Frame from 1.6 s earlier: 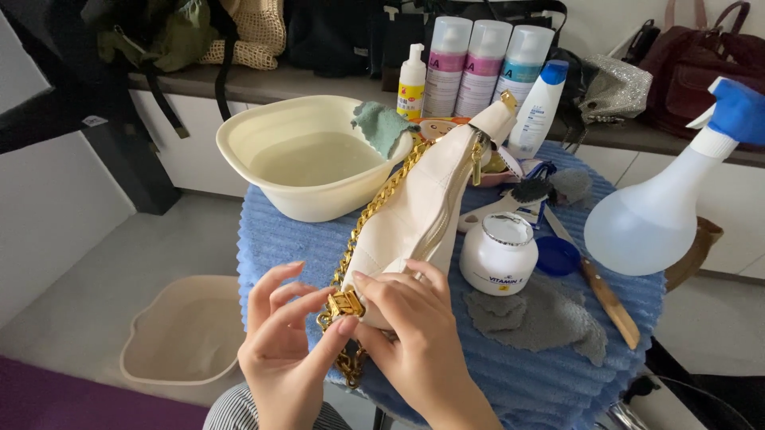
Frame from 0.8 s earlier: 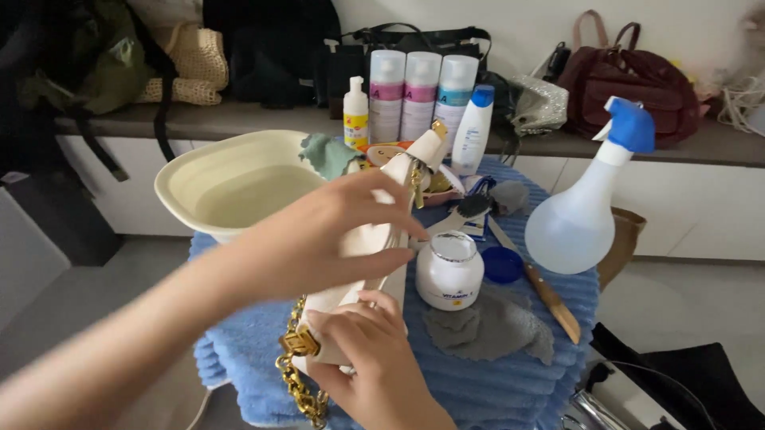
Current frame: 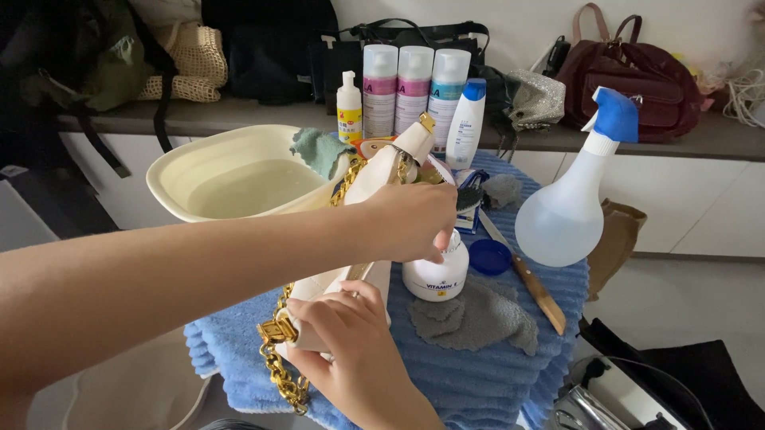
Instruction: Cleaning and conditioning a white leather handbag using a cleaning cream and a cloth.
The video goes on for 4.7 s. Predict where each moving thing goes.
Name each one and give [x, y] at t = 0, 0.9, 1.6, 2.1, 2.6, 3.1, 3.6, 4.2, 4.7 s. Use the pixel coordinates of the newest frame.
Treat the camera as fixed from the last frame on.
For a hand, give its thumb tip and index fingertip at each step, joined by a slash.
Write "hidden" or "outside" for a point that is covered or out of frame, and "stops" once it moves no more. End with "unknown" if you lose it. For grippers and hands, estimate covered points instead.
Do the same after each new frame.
white leather handbag with gold chain: [356, 265] [347, 264] [348, 269] [351, 272] [349, 273] [349, 273] [332, 245] [315, 246] [313, 247]
left hand: [441, 265]/[434, 250] [439, 266]/[426, 250] [453, 266]/[439, 248] [456, 269]/[443, 231] [457, 267]/[445, 224] [454, 260]/[438, 237] [221, 341]/[220, 291] [267, 351]/[269, 309] [241, 344]/[272, 319]
right hand: [286, 342]/[293, 314] [286, 346]/[294, 321] [285, 345]/[294, 315] [284, 346]/[295, 314] [288, 345]/[292, 315] [289, 346]/[292, 315] [279, 336]/[286, 313] [278, 333]/[280, 307] [277, 337]/[282, 314]

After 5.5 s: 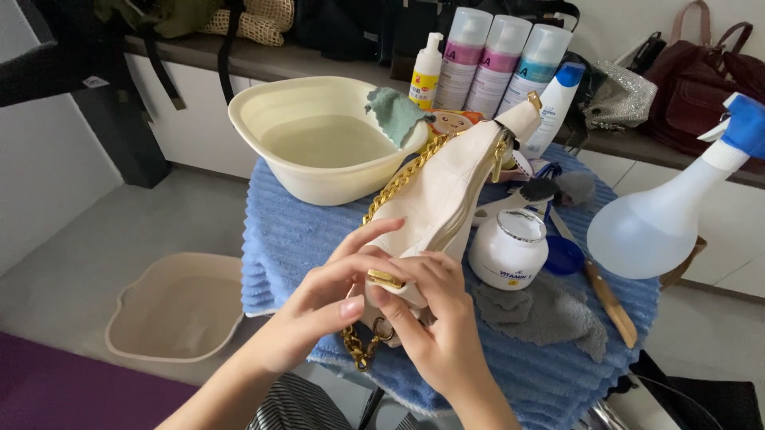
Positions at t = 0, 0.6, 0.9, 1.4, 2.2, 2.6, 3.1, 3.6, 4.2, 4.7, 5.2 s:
white leather handbag with gold chain: [433, 207] [435, 208] [431, 206] [433, 208] [429, 208] [429, 202] [433, 201] [411, 248] [436, 235] [440, 224] [445, 203]
left hand: [360, 302]/[403, 279] [333, 322]/[365, 255] [401, 364]/[371, 257] [448, 337]/[384, 243] [442, 350]/[380, 252] [402, 319]/[363, 236] [422, 377]/[351, 270] [519, 255]/[531, 231] [517, 244]/[509, 236] [531, 248]/[534, 239] [368, 288]/[386, 240]
right hand: [377, 292]/[373, 276] [383, 288]/[383, 268] [386, 284]/[382, 258] [388, 289]/[376, 257] [375, 286]/[366, 270] [372, 286]/[376, 265] [369, 289]/[369, 272] [365, 298]/[367, 277] [370, 302]/[379, 283] [370, 300]/[379, 280] [377, 294]/[379, 273]

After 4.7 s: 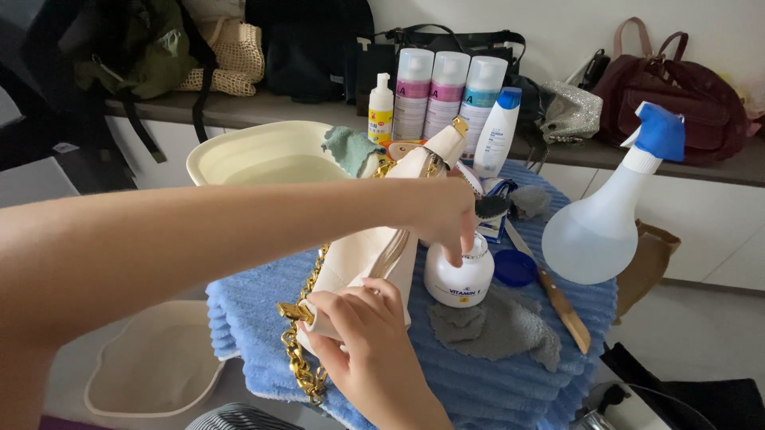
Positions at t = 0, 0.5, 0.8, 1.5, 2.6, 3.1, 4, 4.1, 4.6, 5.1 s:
white leather handbag with gold chain: [371, 248] [369, 229] [365, 226] [351, 219] [371, 219] [376, 229] [375, 225] [375, 225] [377, 224] [365, 222]
left hand: [462, 263]/[470, 254] [281, 316]/[289, 270] [284, 331]/[280, 275] [301, 328]/[311, 305] [346, 316]/[337, 261] [350, 323]/[332, 269] [341, 312]/[332, 274] [337, 311]/[332, 274] [352, 319]/[338, 273] [340, 322]/[349, 286]
right hand: [307, 329]/[312, 309] [309, 322]/[311, 301] [317, 312]/[319, 289] [306, 315]/[307, 296] [336, 294]/[335, 295] [350, 306]/[355, 309] [346, 302]/[351, 314] [346, 300]/[351, 314] [349, 298]/[354, 309] [335, 285]/[340, 285]

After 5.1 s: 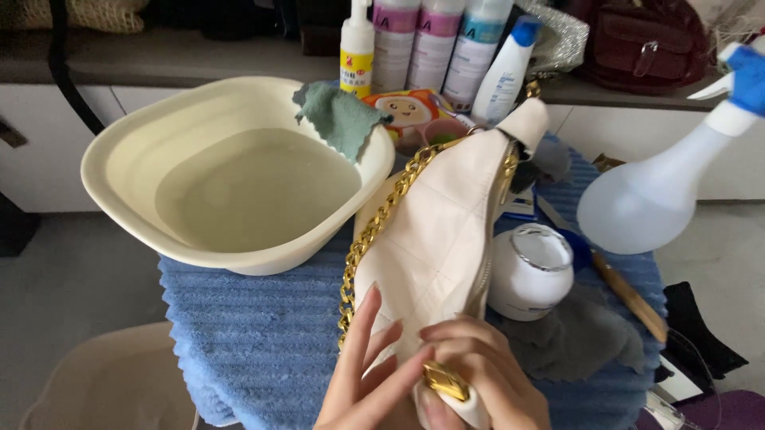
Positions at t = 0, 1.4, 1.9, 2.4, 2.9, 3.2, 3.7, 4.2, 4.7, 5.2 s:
white leather handbag with gold chain: [430, 251] [483, 288] [483, 284] [497, 285] [471, 329] [477, 324] [487, 326] [494, 321] [503, 329] [500, 317]
left hand: [431, 409]/[430, 352] outside/[437, 395] outside [660, 356]/[659, 310] [556, 303]/[551, 265] [587, 298]/[562, 275] [589, 290]/[554, 244] [574, 292]/[537, 249] [558, 301]/[553, 269] [541, 287]/[548, 274]
right hand: [431, 373]/[427, 363] outside/[447, 411] outside/[443, 421] outside/[449, 420] outside outside/[452, 427] outside/[457, 428] outside outside outside

